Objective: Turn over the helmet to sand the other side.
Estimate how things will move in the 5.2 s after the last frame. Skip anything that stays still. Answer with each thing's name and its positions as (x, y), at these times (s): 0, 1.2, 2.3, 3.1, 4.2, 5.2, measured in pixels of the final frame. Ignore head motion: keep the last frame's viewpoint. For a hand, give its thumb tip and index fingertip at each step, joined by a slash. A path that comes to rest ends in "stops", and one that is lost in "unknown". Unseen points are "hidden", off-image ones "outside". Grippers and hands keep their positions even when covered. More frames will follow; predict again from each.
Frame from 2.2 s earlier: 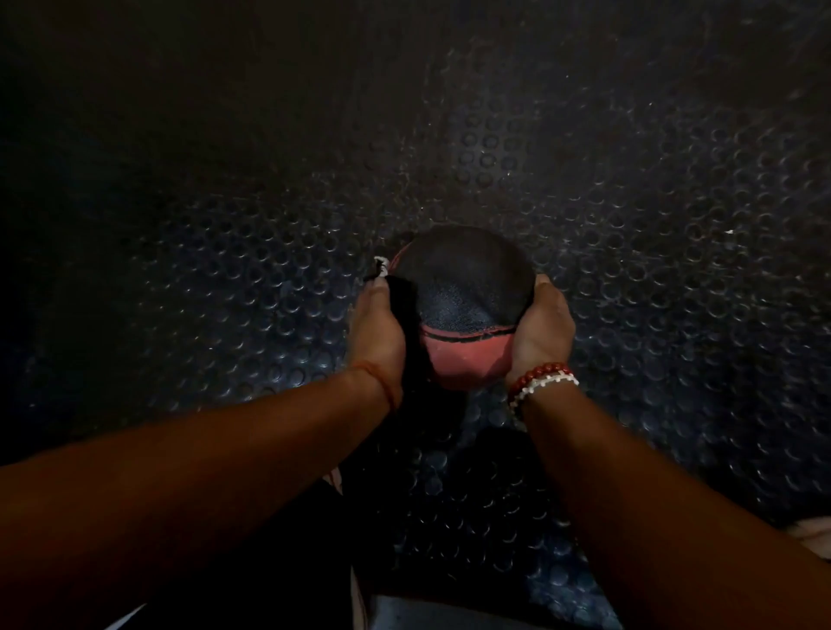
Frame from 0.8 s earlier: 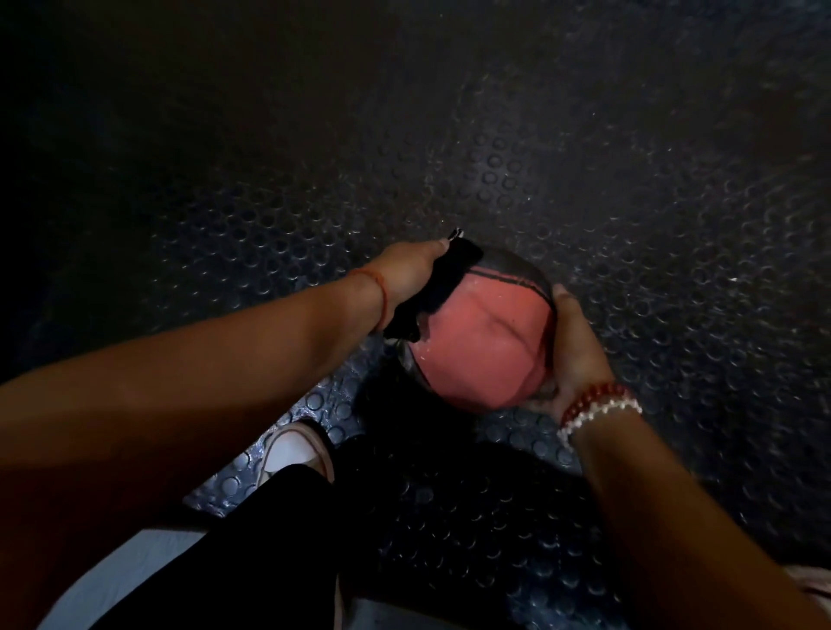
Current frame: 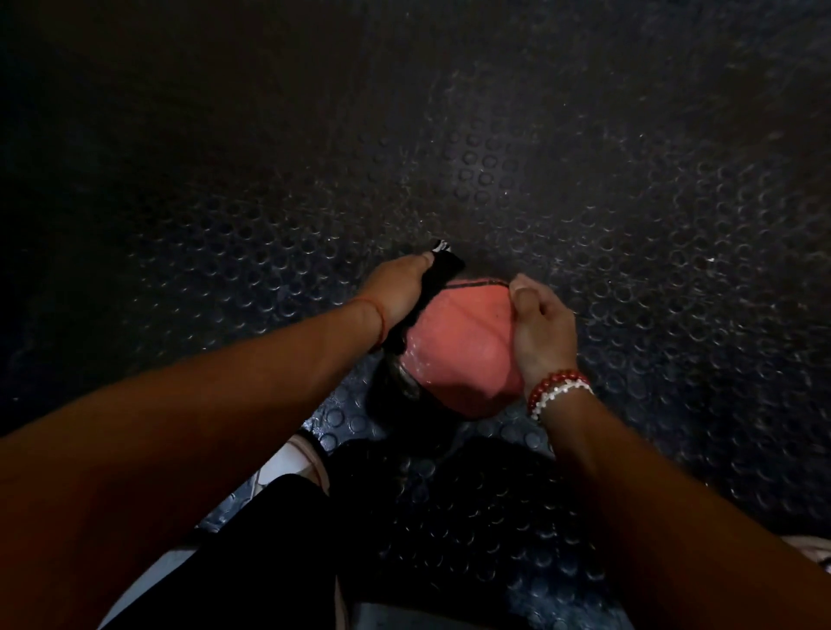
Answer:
red and black ball: (461, 338) (467, 338) (461, 338) (457, 348) (449, 349) (448, 348)
black cloth with white stripes: (426, 286) (476, 292) (429, 316) (448, 317) (417, 288) (431, 296)
left hand: (431, 255)/(435, 275) (477, 257)/(479, 255) (416, 280)/(413, 271) (451, 282)/(449, 260) (440, 258)/(426, 271) (468, 268)/(448, 266)
right hand: (512, 281)/(506, 276) (518, 284)/(509, 277) (516, 280)/(507, 276) (504, 291)/(503, 282) (496, 290)/(498, 280) (493, 289)/(495, 275)

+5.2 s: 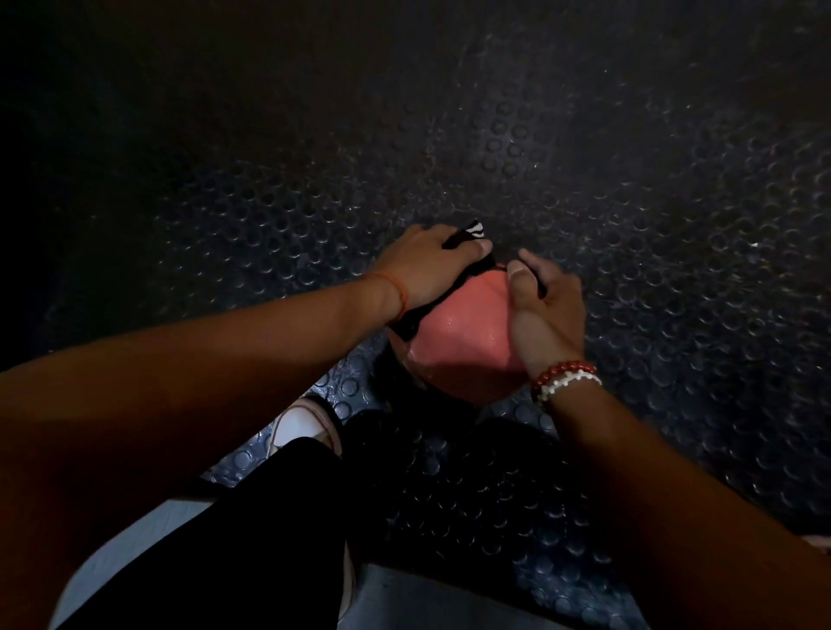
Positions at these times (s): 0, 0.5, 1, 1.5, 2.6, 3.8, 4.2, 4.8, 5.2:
red and black ball: (466, 322) (472, 318) (472, 317) (481, 310) (490, 302) (473, 312) stops
black cloth with white stripes: (452, 268) (431, 289) (441, 264) (465, 263) (437, 265) (471, 270) (439, 281) (445, 277) (463, 258)
left hand: (492, 239)/(471, 238) (439, 235)/(438, 237) (454, 229)/(468, 231) (481, 232)/(493, 216) (464, 209)/(463, 224) (495, 266)/(499, 234) (440, 241)/(442, 228) (441, 239)/(448, 226) (490, 222)/(494, 227)
right hand: (517, 263)/(519, 249) (526, 257)/(523, 249) (533, 258)/(526, 256) (546, 255)/(532, 256) (567, 263)/(541, 267) (543, 260)/(535, 262) (541, 243)/(531, 259) (546, 241)/(532, 258) (542, 248)/(531, 258)

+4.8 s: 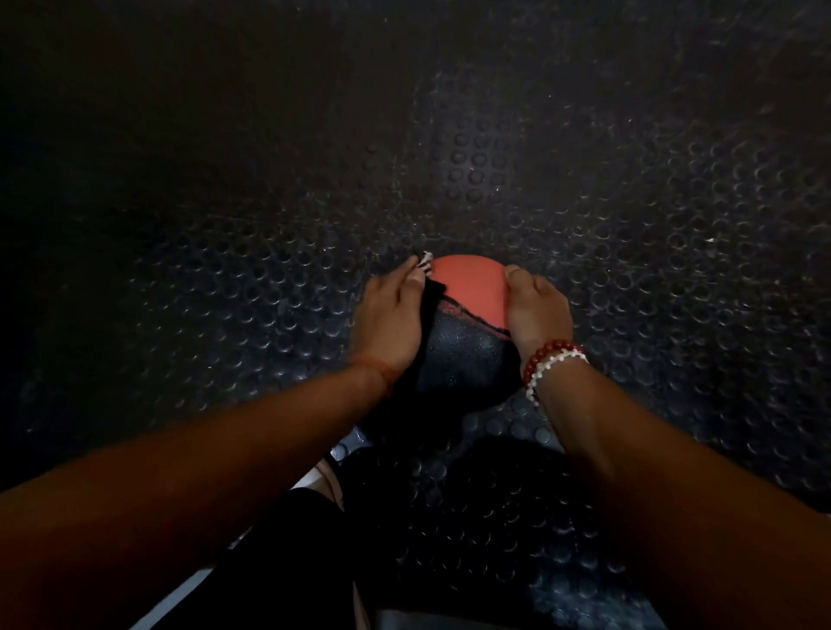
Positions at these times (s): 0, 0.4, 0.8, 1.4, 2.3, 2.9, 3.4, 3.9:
black cloth with white stripes: (423, 308) (438, 288) (444, 298) (435, 302) (440, 286) (453, 295) (436, 304) (405, 321)
left hand: (415, 273)/(420, 259) (459, 251)/(464, 254) (457, 282)/(458, 253) (448, 290)/(443, 258) (451, 250)/(457, 247) (468, 281)/(471, 255) (444, 288)/(444, 256) (407, 265)/(423, 288)

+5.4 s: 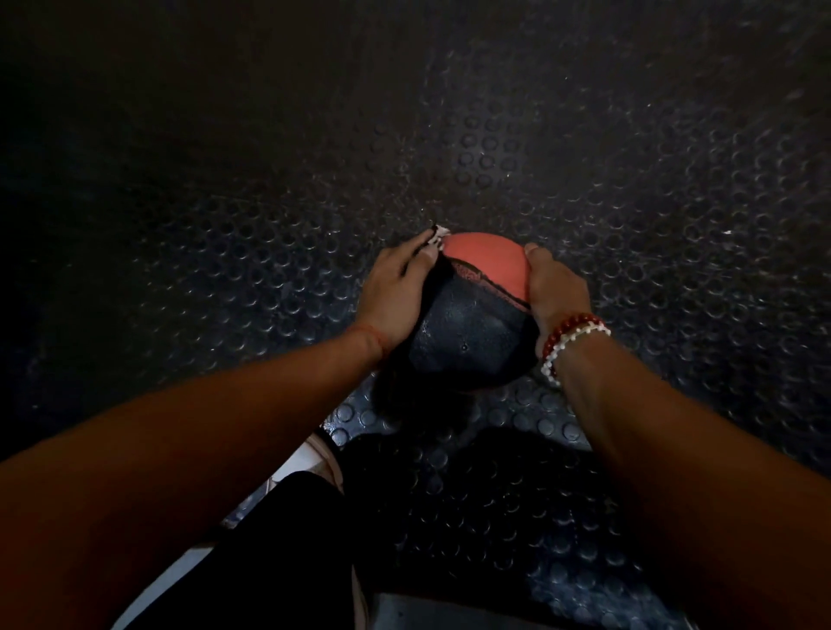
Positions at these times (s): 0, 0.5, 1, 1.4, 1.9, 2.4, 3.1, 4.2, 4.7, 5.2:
red and black ball: (474, 310) (457, 325) (458, 315) stops
black cloth with white stripes: (428, 283) (412, 282) (443, 262) (459, 275) (448, 282) (436, 273) (436, 283) (453, 272) (460, 273) (464, 276)
left hand: (435, 246)/(438, 234) (412, 237)/(428, 272) (450, 231)/(457, 229) (476, 274)/(483, 240) (458, 274)/(458, 241) (430, 236)/(439, 232) (431, 261)/(432, 237) (456, 251)/(455, 235) (466, 253)/(460, 237) (469, 254)/(472, 237)
right hand: (533, 241)/(519, 261) (503, 269)/(524, 263) (513, 247)/(502, 261) (517, 249)/(505, 260) (515, 249)/(512, 255) stops

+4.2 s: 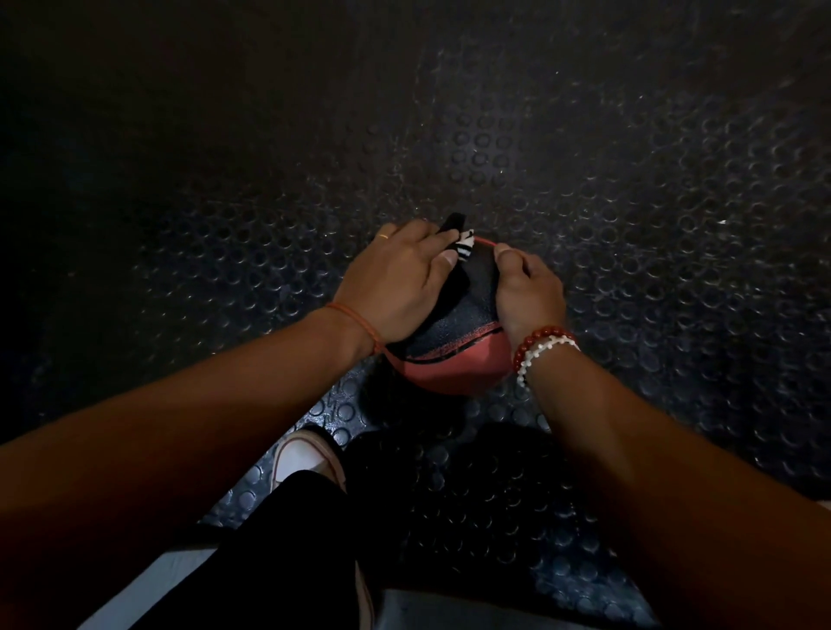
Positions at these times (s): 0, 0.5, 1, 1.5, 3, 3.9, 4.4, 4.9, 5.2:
black cloth with white stripes: (447, 270) (453, 272) (458, 274) (437, 282) (430, 287) (430, 275) (411, 315) (428, 260) (418, 310)
left hand: (448, 250)/(448, 233) (458, 251)/(453, 236) (461, 253)/(464, 235) (441, 263)/(437, 237) (432, 286)/(431, 244) (421, 253)/(431, 231) (394, 290)/(387, 262) (420, 230)/(432, 230) (407, 286)/(391, 254)
right hand: (501, 246)/(499, 252) (499, 247)/(499, 251) (503, 249)/(501, 253) (502, 243)/(497, 254) (507, 251)/(504, 257) (507, 246)/(503, 260) (508, 241)/(497, 267) (507, 236)/(507, 254) (512, 230)/(508, 253)

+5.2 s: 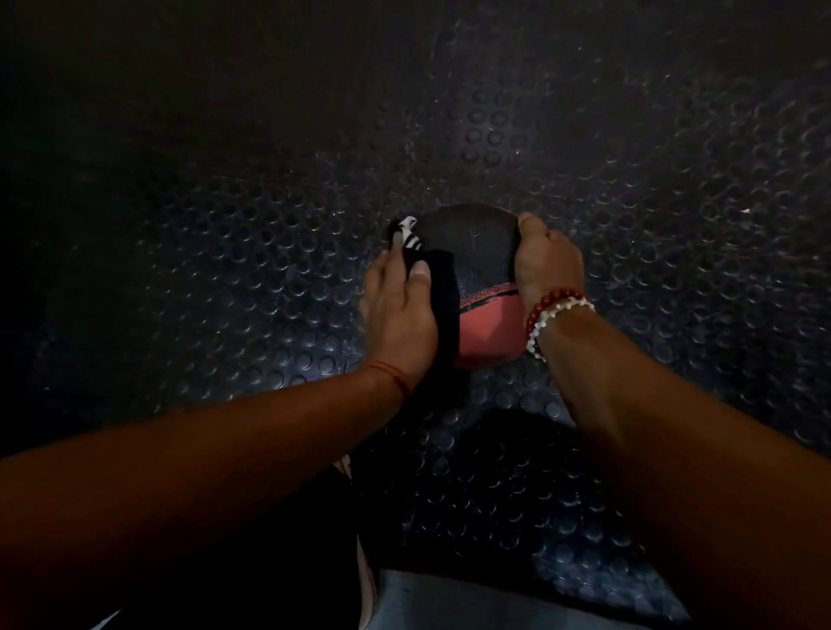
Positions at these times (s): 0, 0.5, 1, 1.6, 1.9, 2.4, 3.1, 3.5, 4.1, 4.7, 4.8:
red and black ball: (470, 286) (469, 286) (468, 286) (472, 314) (469, 304) (465, 300) stops
black cloth with white stripes: (430, 292) (424, 250) (464, 249) (419, 282) (464, 272) (458, 271) (459, 269) (434, 257) (455, 248) (474, 270) (460, 248)
left hand: (419, 266)/(403, 234) (423, 208)/(438, 224) (465, 230)/(469, 200) (413, 243)/(421, 250) (477, 255)/(486, 220) (464, 260)/(471, 226) (469, 251)/(473, 218) (430, 219)/(434, 230) (460, 213)/(465, 213) (487, 231)/(492, 206) (461, 216)/(466, 209)
right hand: (530, 212)/(523, 237) (527, 213)/(518, 237) (520, 205)/(510, 232) (534, 245)/(518, 259) (526, 226)/(508, 253) (527, 227)/(514, 253) (524, 229)/(514, 251) stops

